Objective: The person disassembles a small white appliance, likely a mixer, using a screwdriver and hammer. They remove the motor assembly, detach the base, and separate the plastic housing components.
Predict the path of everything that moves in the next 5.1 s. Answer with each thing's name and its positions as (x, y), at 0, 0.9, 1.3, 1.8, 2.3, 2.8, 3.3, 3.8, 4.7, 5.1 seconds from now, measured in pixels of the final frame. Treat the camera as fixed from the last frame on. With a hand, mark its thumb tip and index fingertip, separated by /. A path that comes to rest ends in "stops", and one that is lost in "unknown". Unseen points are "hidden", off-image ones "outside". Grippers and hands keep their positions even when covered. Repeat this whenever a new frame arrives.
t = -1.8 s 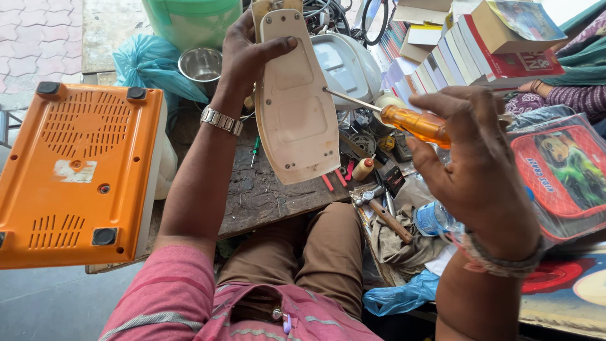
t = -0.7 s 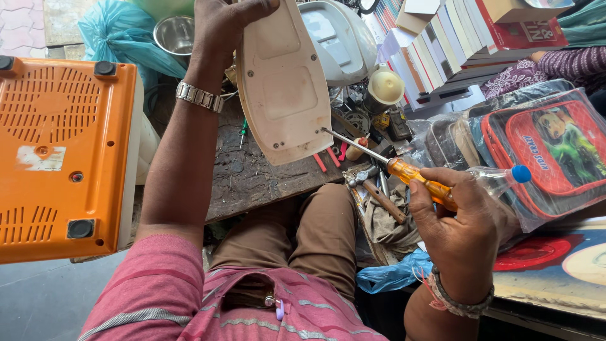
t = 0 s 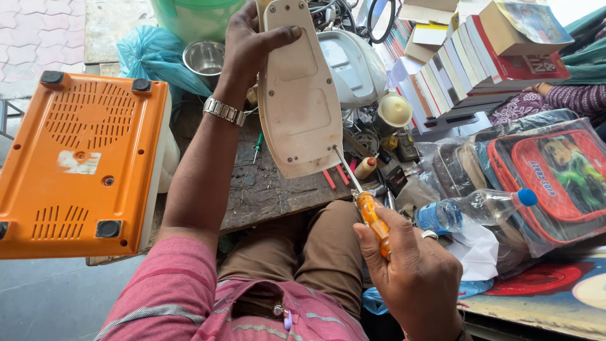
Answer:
orange-handled screwdriver: (366, 205) (394, 184) (390, 186) (387, 176) (390, 178) (397, 175) (397, 174) (395, 171) (394, 176) (412, 190)
left hand: (293, 34)/(280, 3) (292, 31)/outside (294, 29)/outside (289, 29)/outside (293, 32)/(279, 2) (291, 30)/(283, 10) (291, 31)/(286, 24) (291, 30)/(285, 21) (288, 28)/(282, 21) (286, 30)/(280, 24)
right hand: (360, 227)/(380, 206) (409, 221)/(405, 201) (396, 223)/(389, 195) (396, 197)/(412, 170) (403, 206)/(414, 163) (404, 192)/(430, 159) (417, 183)/(426, 161) (420, 179)/(418, 157) (407, 200)/(415, 172) (426, 207)/(435, 199)

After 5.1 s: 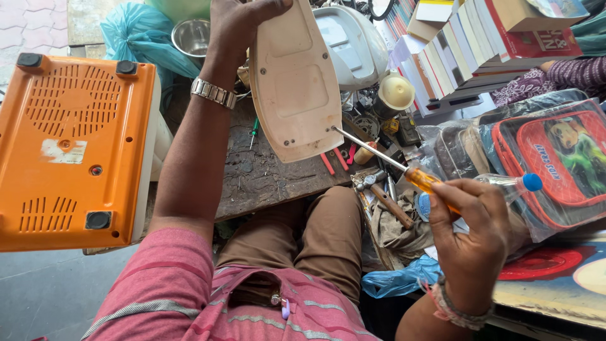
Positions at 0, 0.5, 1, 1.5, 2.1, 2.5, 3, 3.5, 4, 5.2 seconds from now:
orange-handled screwdriver: (415, 176) (361, 207) (307, 176) (311, 168) stops
left hand: (281, 3)/outside (283, 6)/(277, 4) (290, 9)/outside (289, 7)/outside (290, 7)/outside (290, 10)/outside stops
right hand: (429, 194)/(439, 186) (375, 222)/(374, 216) (314, 177)/(311, 171) (328, 130)/(337, 127) (331, 131)/(329, 117) (326, 60)/(329, 53) (326, 62)/(328, 51) (326, 63)/(328, 53) (324, 59)/(328, 55) (326, 62)/(333, 55)

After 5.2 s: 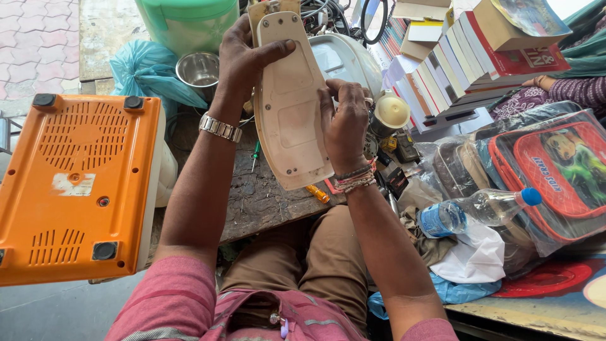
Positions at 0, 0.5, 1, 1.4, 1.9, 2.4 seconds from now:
cream plastic appliance body: (290, 99) (290, 99) (292, 95) (289, 94) (282, 94) (269, 110)
cream plastic base plate: (293, 97) (293, 98) (295, 93) (291, 91) (286, 84) (315, 84)
left hand: (288, 47)/(274, 17) (290, 48)/(275, 18) (288, 42)/(275, 14) (232, 137)/(258, 131) (251, 145)/(297, 130) (252, 142)/(293, 125)
right hand: (324, 90)/(331, 83) (324, 93)/(330, 83) (269, 176)/(315, 122) (267, 173)/(305, 117) (269, 162)/(306, 100) (295, 166)/(335, 95)

